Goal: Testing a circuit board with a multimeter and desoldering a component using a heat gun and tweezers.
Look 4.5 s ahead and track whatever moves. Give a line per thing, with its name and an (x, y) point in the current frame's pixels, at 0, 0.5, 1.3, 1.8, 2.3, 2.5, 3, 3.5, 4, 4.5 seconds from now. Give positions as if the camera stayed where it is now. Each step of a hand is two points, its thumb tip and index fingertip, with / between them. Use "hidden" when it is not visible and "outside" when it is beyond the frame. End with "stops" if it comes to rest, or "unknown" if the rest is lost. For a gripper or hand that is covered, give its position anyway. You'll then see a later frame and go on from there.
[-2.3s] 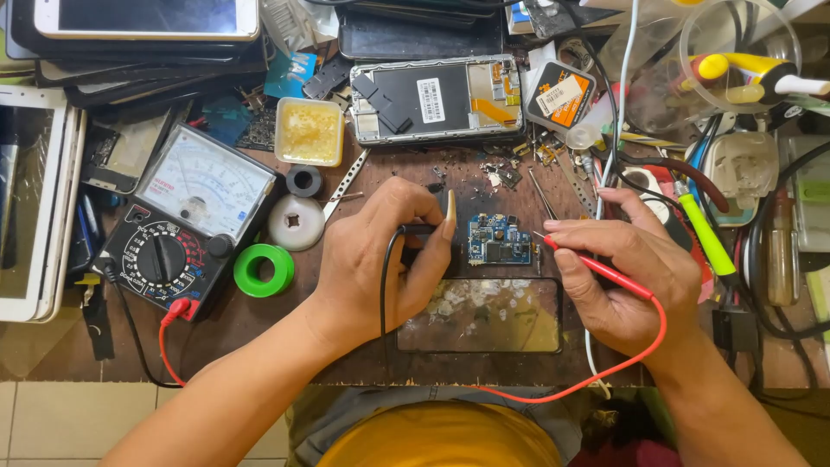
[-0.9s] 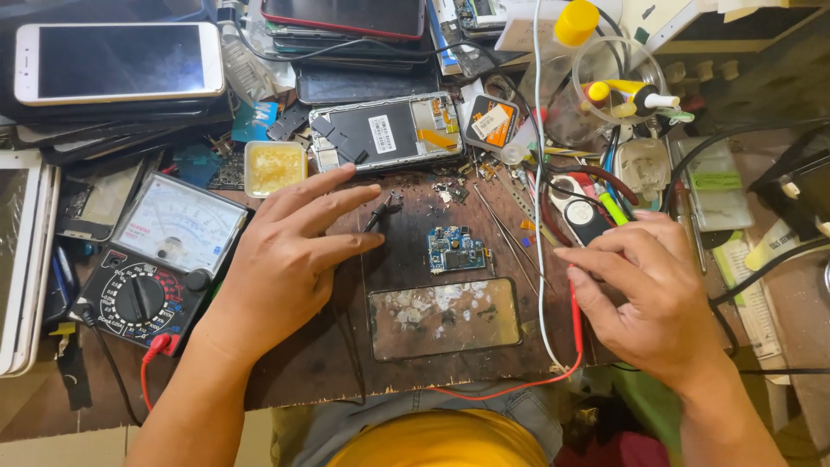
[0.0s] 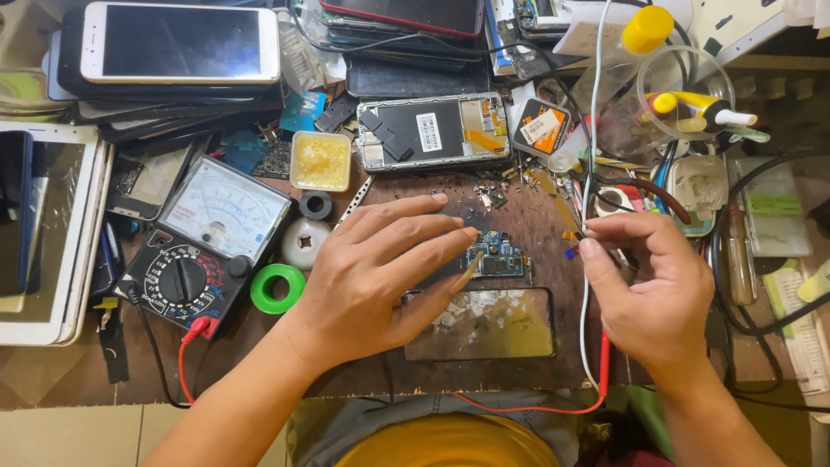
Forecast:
metal tweezers: (485, 247) (450, 246) (436, 249) (421, 228) (412, 249) (406, 252) (321, 196) (386, 239) (417, 278) (190, 173)
left hand: (466, 272)/(471, 240) (439, 238)/(450, 229) (411, 240)/(417, 233) (401, 216)/(406, 216) (440, 255)/(436, 239) (435, 256)/(433, 242) (326, 187)/(314, 185) (408, 234)/(396, 233) (447, 281)/(437, 273) (173, 161)/(163, 162)
right hand: (591, 242)/(598, 229) (489, 278)/(516, 228) (532, 254)/(528, 255) (526, 248)/(535, 224) (508, 261)/(520, 268) (514, 265)/(526, 269) (627, 227)/(609, 281) (519, 262)/(507, 249) (530, 269)/(523, 273) (606, 220)/(609, 236)

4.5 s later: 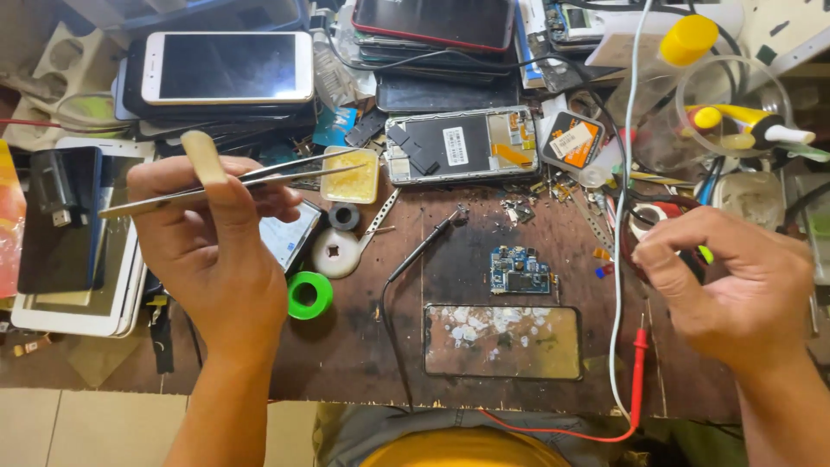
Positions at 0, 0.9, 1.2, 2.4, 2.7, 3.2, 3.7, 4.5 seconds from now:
metal tweezers: (233, 187) (266, 201) (296, 197) (177, 220) (192, 220) (283, 203) (304, 199) (313, 198)
left hand: (217, 180)/(210, 179) (276, 190)/(270, 192) (310, 186)/(298, 192) (156, 220)/(165, 222) (177, 209)/(177, 210) (295, 192)/(285, 196) (318, 189)/(306, 194) (329, 188)/(317, 192)
right hand: (645, 239)/(648, 256) (567, 261)/(576, 246) (553, 239)/(555, 233) (357, 221)/(336, 236) (359, 381)/(338, 373) (507, 263)/(487, 247) (591, 235)/(586, 216) (585, 230)/(577, 222)

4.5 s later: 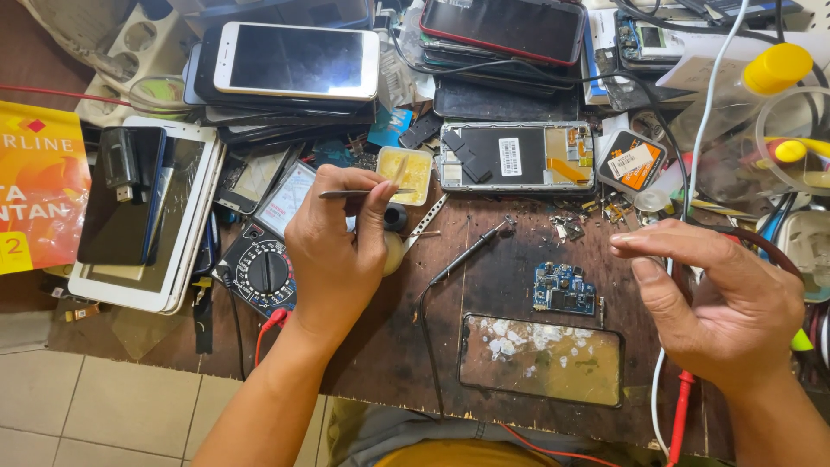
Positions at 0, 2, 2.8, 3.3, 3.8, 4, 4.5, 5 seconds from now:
metal tweezers: (367, 193) (350, 217) (462, 266) (519, 260) (493, 261) (491, 258) (499, 257) (504, 254)
left hand: (384, 185)/(372, 188) (374, 191)/(347, 205) (476, 264)/(460, 263) (544, 264)/(537, 261) (518, 261)/(510, 258) (517, 259)/(509, 255) (522, 260)/(513, 257) (525, 257)/(513, 256)

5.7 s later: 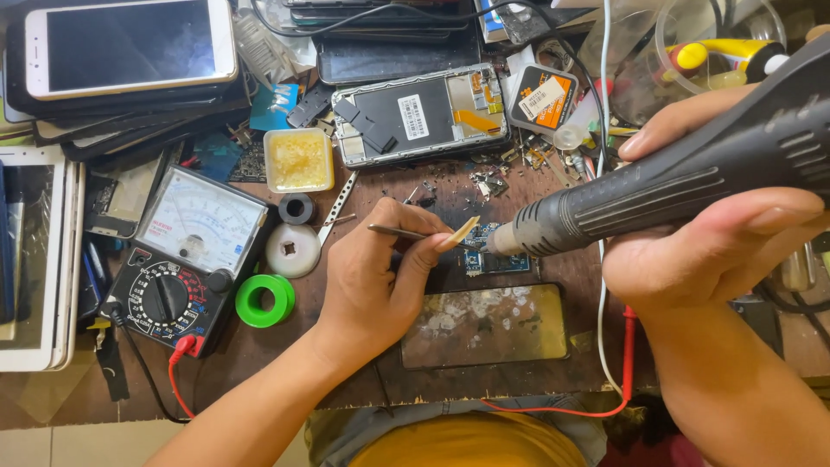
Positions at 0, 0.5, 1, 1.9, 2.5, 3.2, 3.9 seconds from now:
metal tweezers: (420, 236) (421, 236) (421, 236) (421, 236) (410, 232) (400, 233) (391, 237)
heat gun: (664, 188) (661, 187) (662, 187) (665, 189) (671, 192) stops
left hand: (442, 235)/(431, 236) (442, 235)/(431, 238) (444, 235)/(433, 237) (443, 235)/(431, 235) (429, 227)/(420, 230) (415, 227)/(407, 222) (403, 227)/(397, 222)
right hand: (771, 189)/(753, 121) (766, 188)/(750, 128) (761, 195)/(745, 137) (764, 197)/(751, 149) (783, 197)/(741, 160) (799, 208)/(759, 170) (783, 206)/(753, 166)

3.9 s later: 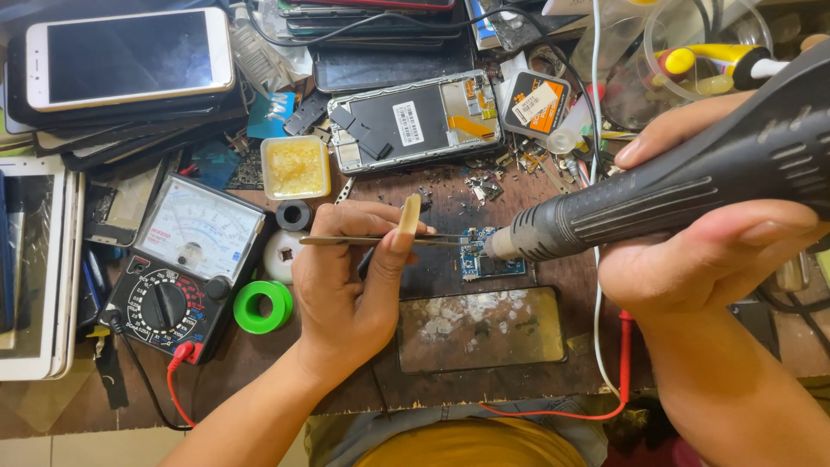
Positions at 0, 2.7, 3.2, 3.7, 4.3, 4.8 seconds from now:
metal tweezers: (385, 241) (241, 179) (224, 181) (391, 242) (458, 257) (463, 255)
heat gun: (661, 195) hidden hidden (751, 203) (737, 192) (719, 189)
left hand: (397, 231)/(391, 227) (256, 168)/(244, 180) (241, 162)/(224, 177) (412, 236)/(397, 234) (486, 260)/(477, 254) (488, 259)/(479, 251)

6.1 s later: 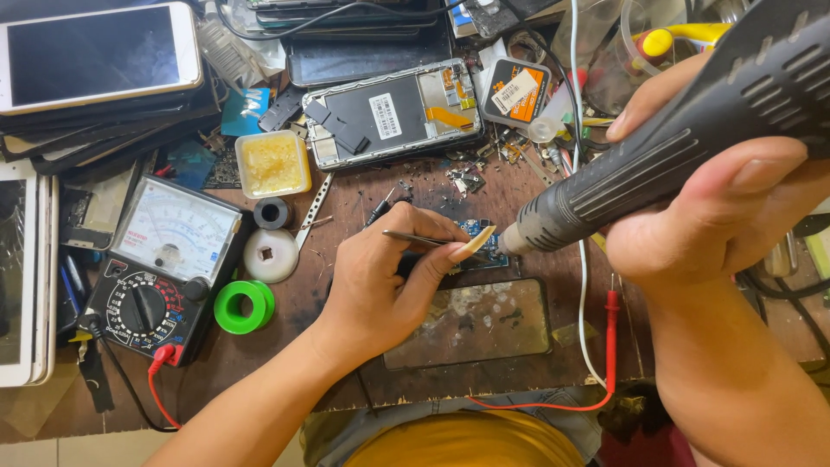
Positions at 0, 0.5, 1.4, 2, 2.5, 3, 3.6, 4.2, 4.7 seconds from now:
metal tweezers: (433, 241) (433, 241) (433, 242) (408, 238) (337, 233) (342, 240) (367, 243) (379, 243) (380, 243)
heat gun: (668, 153) (667, 153) (669, 156) (685, 177) (662, 188) (638, 186) (638, 203) (590, 199) (582, 189)
left hand: (457, 246)/(450, 241) (457, 246)/(450, 241) (459, 246)/(451, 241) (421, 233)/(415, 228) (335, 226)/(343, 215) (346, 231)/(359, 219) (381, 241)/(386, 234) (395, 238)/(393, 237) (402, 240)/(396, 235)
right hand: (752, 132)/(777, 53) (756, 137)/(764, 63) (755, 140)/(787, 55) (725, 169)/(719, 170) (813, 152)/(701, 170) (768, 162)/(671, 174) (777, 198)/(700, 182) (705, 220)/(641, 176) (688, 194)/(618, 164)

